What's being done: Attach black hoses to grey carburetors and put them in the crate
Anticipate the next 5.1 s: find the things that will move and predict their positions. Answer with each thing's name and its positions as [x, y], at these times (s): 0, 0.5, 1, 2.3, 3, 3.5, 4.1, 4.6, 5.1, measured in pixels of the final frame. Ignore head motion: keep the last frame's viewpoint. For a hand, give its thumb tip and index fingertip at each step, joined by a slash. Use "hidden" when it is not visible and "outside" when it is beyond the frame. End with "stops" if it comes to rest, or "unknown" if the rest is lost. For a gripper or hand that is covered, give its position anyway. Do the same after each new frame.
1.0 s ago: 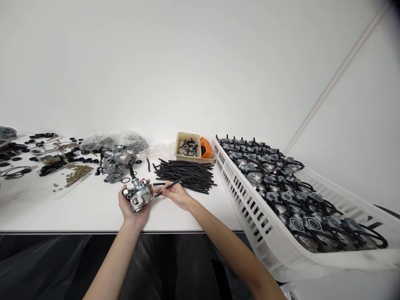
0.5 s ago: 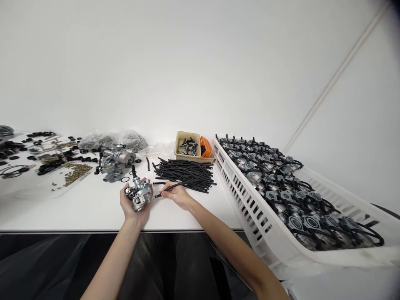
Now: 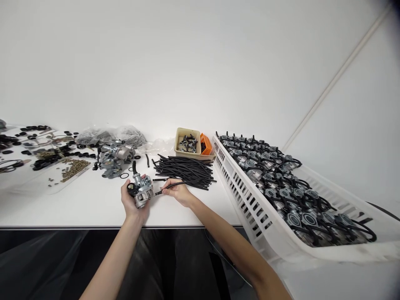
grey metal carburetor: [142, 191] [142, 191] [142, 190] [142, 191] [142, 190] [153, 187] [154, 186] [155, 190] [157, 193]
long black rubber hose: [173, 185] [175, 183] [182, 189] [183, 193] [174, 181] [175, 178] [171, 178] [170, 177] [170, 183]
left hand: [129, 181]/[142, 176] [130, 181]/[143, 176] [130, 181]/[144, 176] [129, 182]/[141, 176] [125, 178]/[146, 174] [136, 178]/[156, 179] [144, 175]/[155, 176] [143, 176]/[155, 177] [148, 178]/[159, 178]
right hand: [161, 192]/[164, 189] [157, 186]/[165, 198] [156, 189]/[161, 200] [155, 190]/[159, 200] [162, 194]/[159, 177] [168, 188]/[159, 174] [165, 186]/[161, 173] [168, 181]/[165, 175] [169, 182]/[172, 179]

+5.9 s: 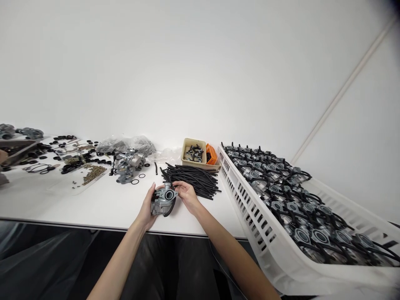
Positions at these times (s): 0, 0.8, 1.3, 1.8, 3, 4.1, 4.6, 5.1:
grey metal carburetor: [164, 200] [163, 202] [165, 203] [165, 203] [154, 193] [153, 193] [159, 204] [158, 207]
long black rubber hose: [174, 192] [168, 186] [163, 187] [158, 189] [159, 194] [160, 190] [158, 207] [158, 204]
left hand: [156, 184]/[165, 185] [156, 188]/[162, 188] [157, 188]/[161, 190] [160, 188]/[164, 188] [150, 184]/[148, 182] [144, 185]/[146, 183] [156, 189]/[162, 190] unknown
right hand: [173, 190]/[173, 184] [174, 196]/[169, 186] [175, 194]/[169, 187] [174, 193]/[168, 187] [162, 199]/[158, 199] [164, 198]/[167, 197] [157, 182]/[159, 179] [162, 183]/[159, 180]

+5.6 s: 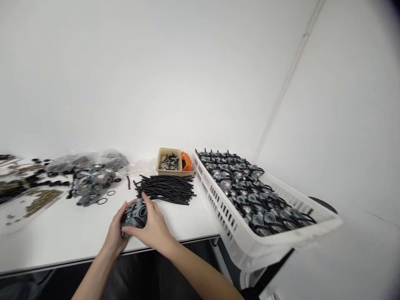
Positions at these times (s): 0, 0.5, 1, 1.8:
grey metal carburetor: [135, 216] [177, 222] [262, 173] [252, 176]
long black rubber hose: [131, 215] [189, 224] hidden hidden
left hand: [129, 203]/[136, 201] [133, 202]/[143, 199] [141, 207]/[146, 204] [144, 209]/[147, 205]
right hand: [122, 237]/[145, 193] [171, 242]/[183, 200] [257, 179]/[259, 166] [236, 188]/[233, 172]

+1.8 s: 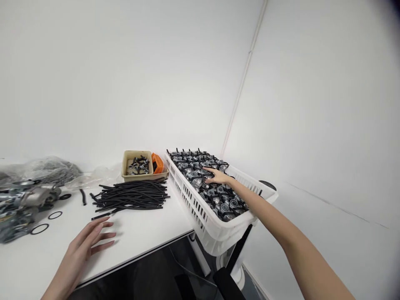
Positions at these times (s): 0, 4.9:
left hand: [105, 223]/[109, 218] [6, 184]/[2, 185]
right hand: [206, 182]/[203, 167] [152, 228]/[152, 226]

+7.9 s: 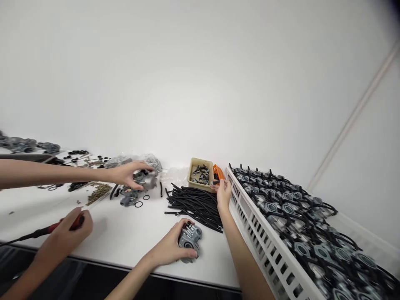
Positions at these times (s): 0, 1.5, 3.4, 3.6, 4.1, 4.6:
grey metal carburetor: [190, 240] [184, 246] stops
short black hose piece: [216, 182] [208, 190] stops
grey carburetor with yellow-green spot: [145, 178] [146, 193] [115, 222] stops
left hand: [197, 256]/[195, 226] [145, 202]/[151, 187] [92, 223]/[97, 205] [103, 194]/[105, 187] [130, 193]/[132, 187] [130, 192]/[136, 186]
right hand: [220, 178]/[221, 180] [206, 189]/[205, 187] stops

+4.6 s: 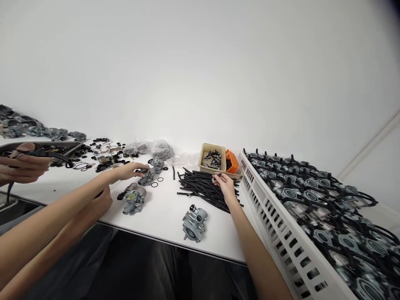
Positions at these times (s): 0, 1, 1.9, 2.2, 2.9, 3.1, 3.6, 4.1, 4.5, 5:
grey metal carburetor: [195, 223] [195, 223] [195, 223] [195, 223] [196, 225] [197, 221] [203, 219] [199, 219] [200, 215] [198, 188]
short black hose piece: [216, 176] [216, 177] [216, 176] [216, 176] [217, 175] [218, 176] [219, 175] [222, 174] [224, 172] [217, 177]
left hand: [145, 175]/[150, 169] [137, 206]/[133, 186] unknown

